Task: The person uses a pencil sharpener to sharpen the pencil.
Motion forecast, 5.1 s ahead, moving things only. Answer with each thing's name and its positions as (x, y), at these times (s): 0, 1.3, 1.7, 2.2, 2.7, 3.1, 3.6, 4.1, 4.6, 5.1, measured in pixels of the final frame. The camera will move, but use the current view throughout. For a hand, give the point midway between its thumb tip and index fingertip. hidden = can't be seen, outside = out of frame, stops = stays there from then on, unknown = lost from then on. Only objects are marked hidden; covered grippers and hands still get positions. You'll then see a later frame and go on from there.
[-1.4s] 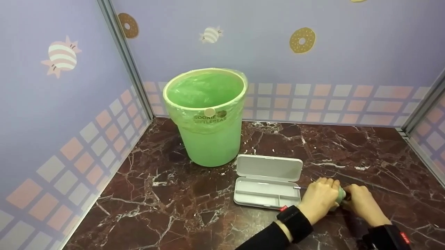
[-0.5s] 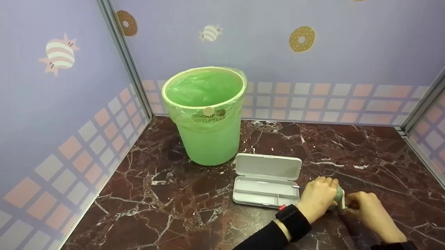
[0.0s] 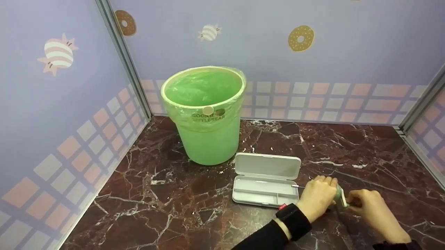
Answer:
right hand: (344, 206) (346, 197) (346, 193) (346, 189) (344, 180) (340, 175) (338, 177) (337, 183) (337, 196) (338, 204)

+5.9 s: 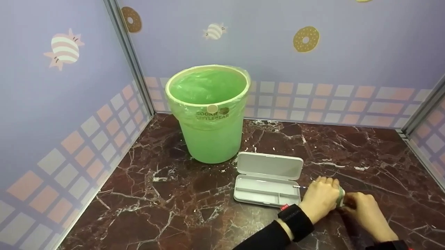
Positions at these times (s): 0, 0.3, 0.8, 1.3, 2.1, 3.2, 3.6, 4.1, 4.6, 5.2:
right hand: (337, 204) (341, 207) (346, 204) (348, 196) (345, 180) (340, 188) (339, 201) (343, 209) (348, 201) (348, 188)

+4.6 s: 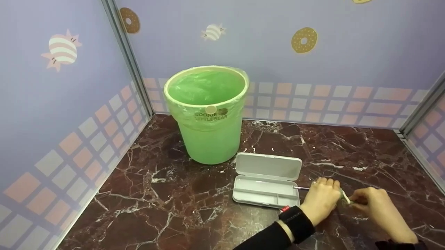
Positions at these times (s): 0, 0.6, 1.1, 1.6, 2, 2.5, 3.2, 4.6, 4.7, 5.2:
right hand: (346, 201) (346, 188) (343, 180) (338, 185) (338, 195) (341, 209) (347, 198) (338, 184) (338, 185) (337, 196)

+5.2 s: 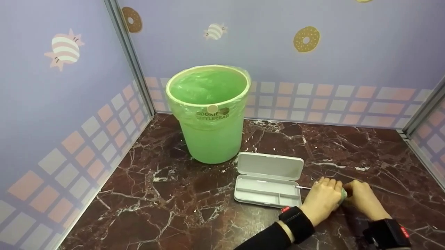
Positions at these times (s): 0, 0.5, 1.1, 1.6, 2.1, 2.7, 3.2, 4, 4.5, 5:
left hand: (334, 188) (333, 188) (334, 189) (334, 189) (334, 188) (334, 189) (333, 192) (324, 185) (309, 185) (309, 186)
right hand: (339, 196) (343, 209) (348, 202) (347, 184) (341, 180) (339, 197) (338, 200) (337, 197) (324, 188) (317, 188)

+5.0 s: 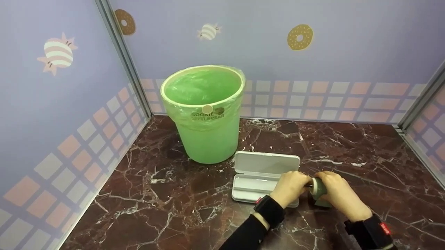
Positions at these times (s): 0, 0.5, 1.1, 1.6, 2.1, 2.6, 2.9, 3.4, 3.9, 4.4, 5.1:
dark blue pencil: (305, 185) (303, 184) (302, 184) (299, 185) (279, 179) (276, 172) (274, 168) (271, 167) (260, 174) (254, 183) (251, 192)
left hand: (306, 183) (305, 183) (301, 184) (300, 183) (278, 177) (273, 172) (271, 171) (269, 168) (259, 173) (253, 180) (243, 180)
right hand: (314, 185) (317, 187) (318, 186) (319, 183) (319, 184) (320, 184) (319, 185) (320, 185) (320, 185) (318, 188) (287, 184)

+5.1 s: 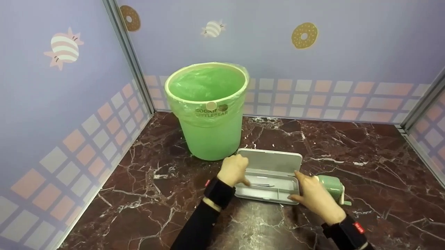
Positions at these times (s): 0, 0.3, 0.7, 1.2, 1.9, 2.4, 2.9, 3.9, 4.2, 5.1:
green hand-crank pencil sharpener: (330, 189) (330, 189) (330, 189) (330, 189) (324, 188) (318, 183) (308, 180) (298, 188) (297, 184) (293, 174)
white hinged pencil case: (268, 176) (268, 176) (263, 178) (258, 179) stops
left hand: (245, 177) (240, 185) (236, 187) (233, 189) (276, 184) (284, 180) (293, 179) (285, 182) (281, 179) (284, 175)
right hand: (289, 182) (286, 188) (280, 190) (281, 186) (317, 185) (312, 177) (305, 173) (293, 185) (294, 180) (287, 170)

